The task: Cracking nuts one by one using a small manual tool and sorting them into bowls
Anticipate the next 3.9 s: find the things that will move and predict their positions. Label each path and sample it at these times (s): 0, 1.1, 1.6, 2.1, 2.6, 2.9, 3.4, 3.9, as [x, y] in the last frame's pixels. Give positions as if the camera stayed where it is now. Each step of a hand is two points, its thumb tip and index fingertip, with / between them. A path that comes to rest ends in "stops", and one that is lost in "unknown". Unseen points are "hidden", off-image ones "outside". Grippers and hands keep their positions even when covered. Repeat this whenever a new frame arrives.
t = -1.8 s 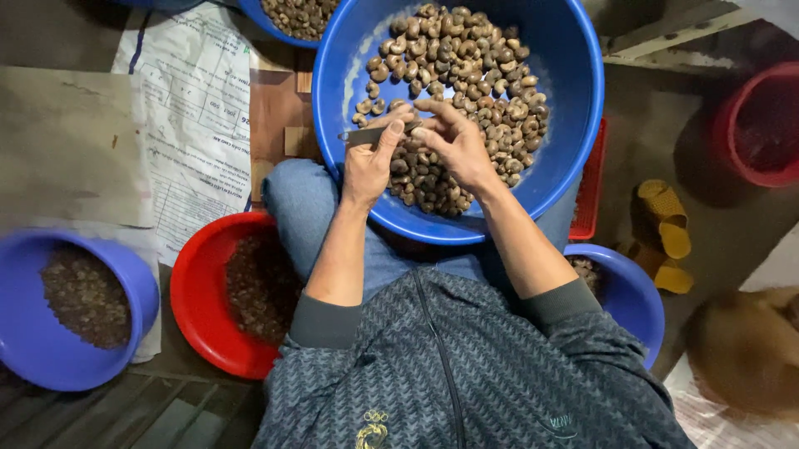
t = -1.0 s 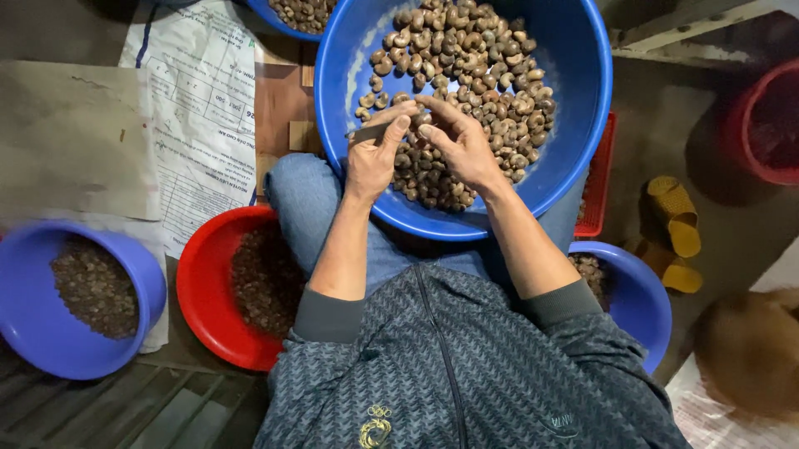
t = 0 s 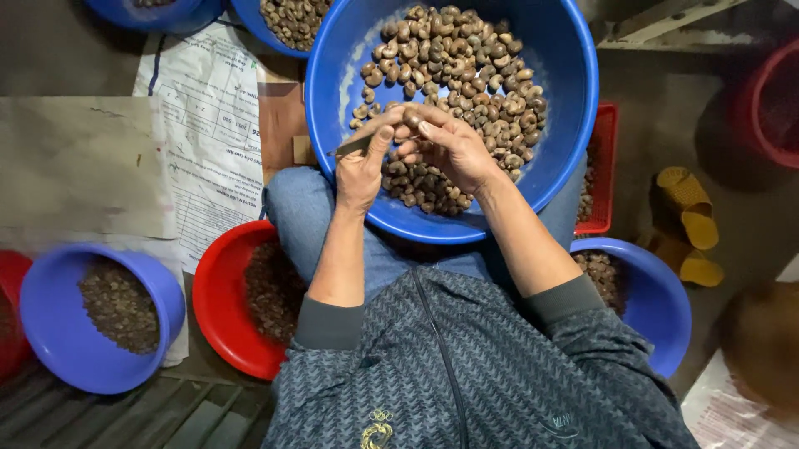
right hand: [423, 121]/[405, 103] [417, 129]/[405, 108] [413, 131]/[401, 110] [415, 128]/[398, 107] [409, 141]/[400, 109] [411, 139]/[406, 108] [422, 125]/[407, 105] [416, 129]/[405, 110]

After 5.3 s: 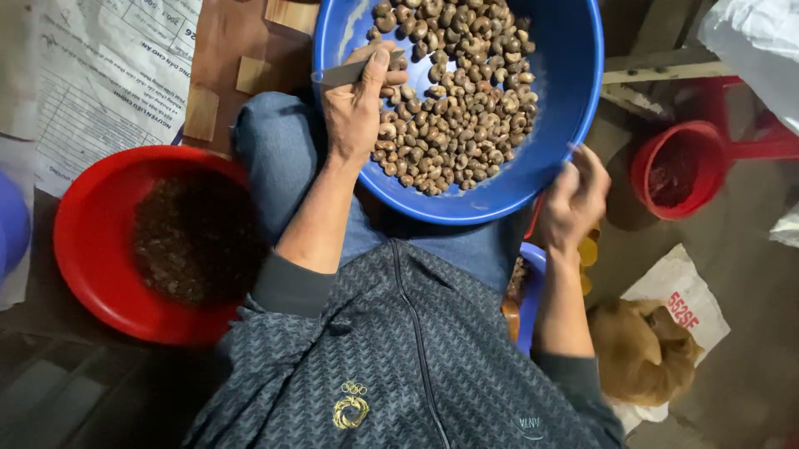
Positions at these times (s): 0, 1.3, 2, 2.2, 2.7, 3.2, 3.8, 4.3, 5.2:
small flat metal knife: [358, 70] [400, 90] [395, 91] [396, 88] [401, 97] [394, 89] [382, 84] [390, 89] [390, 93]
left hand: [383, 59]/[392, 45] [427, 82]/[440, 75] [424, 85]/[434, 78] [423, 81]/[434, 75] [430, 92]/[436, 85] [424, 86]/[433, 81] [412, 83]/[419, 75] [423, 82]/[432, 73] [420, 85]/[432, 75]
right hand: [567, 169]/[577, 146] [431, 99]/[431, 68] [431, 104]/[432, 66] [420, 104]/[432, 71] [421, 103]/[437, 77] [421, 98]/[441, 73] [414, 101]/[433, 80] [421, 101]/[432, 70] [435, 98]/[426, 72]

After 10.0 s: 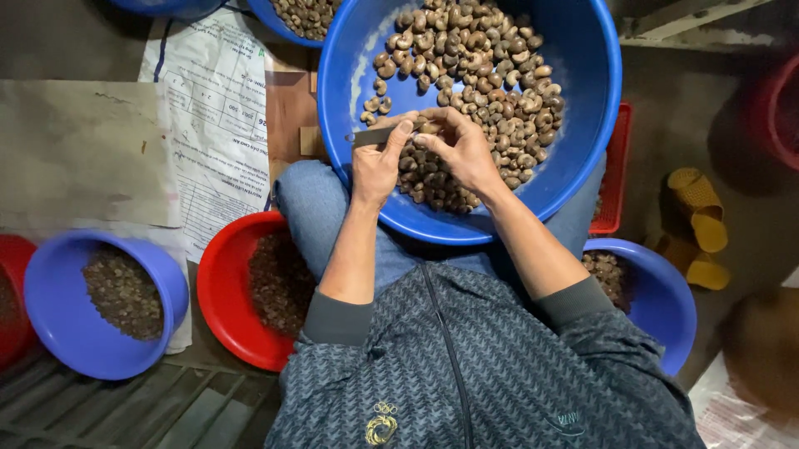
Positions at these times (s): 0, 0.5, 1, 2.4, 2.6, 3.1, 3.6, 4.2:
small flat metal knife: [383, 135] [372, 129] [361, 133] [363, 139] [357, 141] [359, 137] [357, 135] [366, 139]
brown cashew nut: [427, 128] [494, 116] hidden hidden hidden hidden hidden hidden
left hand: [410, 126]/[414, 119] [393, 116]/[398, 115] [377, 126]/[384, 120] [379, 131]/[386, 121] [368, 127]/[380, 120] [373, 123]/[381, 117] [372, 119]/[379, 111] [387, 124]/[398, 117]
right hand: [415, 140]/[421, 113] [493, 121]/[496, 110] [608, 252]/[600, 266] [413, 120]/[404, 97] [417, 125]/[413, 120] [413, 128]/[404, 121] [406, 133]/[408, 117] [413, 137]/[417, 112]

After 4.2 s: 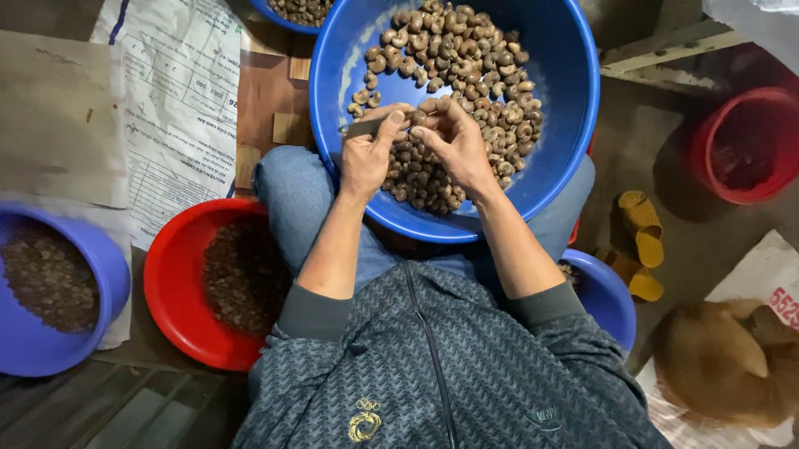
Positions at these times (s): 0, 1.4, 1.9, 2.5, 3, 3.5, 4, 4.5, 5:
left hand: [399, 113]/[410, 109] [414, 121]/[420, 115] [409, 120]/[416, 115] [411, 121]/[419, 116] [406, 119]/[415, 110] [406, 119]/[412, 112] [404, 116]/[411, 110] [401, 114]/[410, 107] [397, 117]/[411, 107]
right hand: [417, 131]/[424, 107] [418, 125]/[423, 102] [424, 121]/[424, 99] [423, 124]/[431, 94] [418, 126]/[426, 97] [415, 129]/[421, 101] [415, 132]/[422, 105] [422, 128]/[421, 109] [433, 125]/[419, 112]

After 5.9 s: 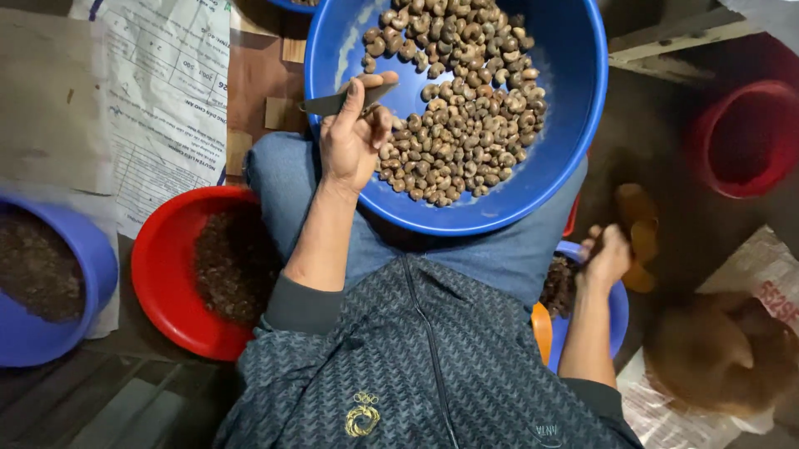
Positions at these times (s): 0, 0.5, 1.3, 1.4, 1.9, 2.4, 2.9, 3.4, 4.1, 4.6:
small flat metal knife: [347, 100] [352, 100] [345, 106] [346, 108] [376, 115] [368, 115] [364, 115] [364, 114] [371, 115] [360, 111]
left hand: [353, 87]/[375, 81] [361, 88]/[378, 80] [353, 94]/[376, 90] [359, 98]/[380, 91] [396, 107]/[411, 106] [386, 103]/[399, 103] [386, 106]/[401, 97] [381, 103]/[390, 86] [388, 107]/[410, 97] [378, 101]/[401, 88]
right hand: [615, 229]/[608, 226] [579, 275]/[577, 281] [403, 144]/[399, 127] [407, 137]/[400, 126] [418, 128]/[416, 115] [416, 138]/[418, 121] [428, 127]/[425, 122] [423, 133]/[418, 116] [440, 121]/[430, 123] [422, 139]/[416, 133]

